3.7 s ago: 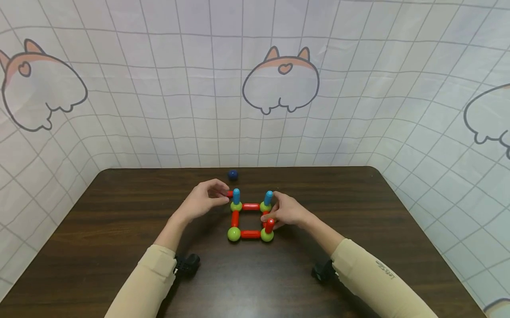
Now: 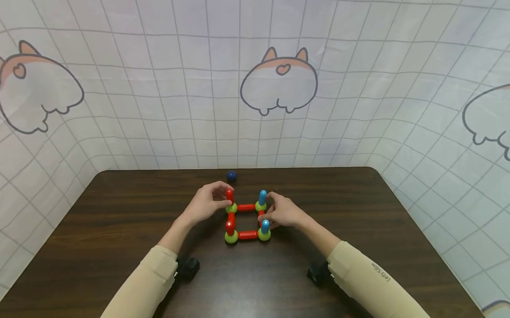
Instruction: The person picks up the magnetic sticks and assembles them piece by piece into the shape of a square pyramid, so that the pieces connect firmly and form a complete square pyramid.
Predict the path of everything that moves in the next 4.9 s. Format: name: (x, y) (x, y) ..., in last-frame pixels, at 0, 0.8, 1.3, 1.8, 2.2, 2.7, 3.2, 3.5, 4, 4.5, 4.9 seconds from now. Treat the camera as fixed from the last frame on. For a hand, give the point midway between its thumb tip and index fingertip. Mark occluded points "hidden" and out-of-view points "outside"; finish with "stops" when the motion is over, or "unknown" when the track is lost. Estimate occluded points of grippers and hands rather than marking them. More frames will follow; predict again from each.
red magnetic stick: (229, 228) (229, 228) (229, 228) (231, 226) (233, 223) (236, 221) stops
light blue magnetic stick: (265, 226) (265, 226) (265, 226) (263, 224) (260, 222) stops
left hand: (233, 195) (224, 202) (232, 224) (234, 224) (237, 221) (239, 218) (240, 217) (241, 218) (242, 217) (242, 217) (232, 205)
right hand: (261, 206) (269, 211) (264, 223) (262, 223) (258, 220) (257, 218) (255, 217) (255, 218) (254, 217) (254, 218) (264, 208)

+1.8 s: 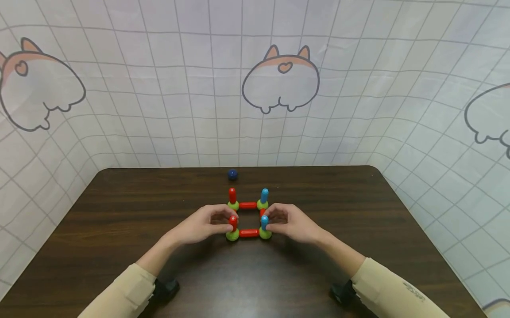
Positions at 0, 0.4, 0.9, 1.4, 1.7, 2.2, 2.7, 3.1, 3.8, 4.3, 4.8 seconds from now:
left hand: (235, 222) (238, 219) (241, 216) (242, 216) (243, 216) (243, 216) (243, 215) (234, 203) (235, 193) (238, 195) (241, 198)
right hand: (264, 221) (260, 219) (258, 216) (257, 215) (256, 216) (256, 216) (256, 216) (266, 206) (263, 194) (260, 196) (258, 199)

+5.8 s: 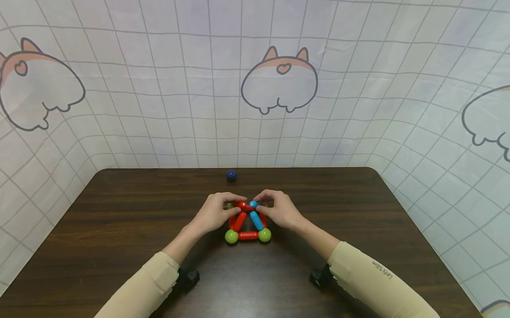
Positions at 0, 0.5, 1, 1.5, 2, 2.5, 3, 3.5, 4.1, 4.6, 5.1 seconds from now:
dark blue magnetic ball: (231, 176) (231, 176) (231, 176) (231, 176) (231, 176) (231, 176) (231, 176) (231, 176) (228, 181) (228, 185) (230, 187)
left hand: (243, 203) (244, 205) (243, 206) (243, 206) (241, 204) (230, 186) (229, 177) (233, 173) (232, 179) (231, 183) (233, 184)

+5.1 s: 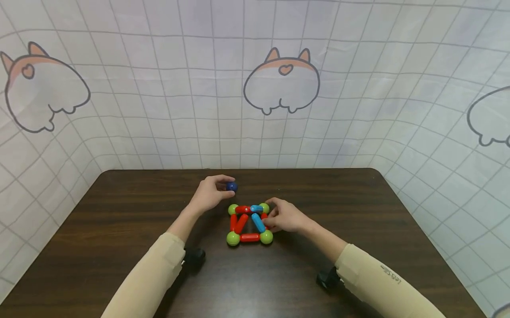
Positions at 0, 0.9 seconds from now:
dark blue magnetic ball: (232, 187) (245, 200)
left hand: (236, 185) (249, 200)

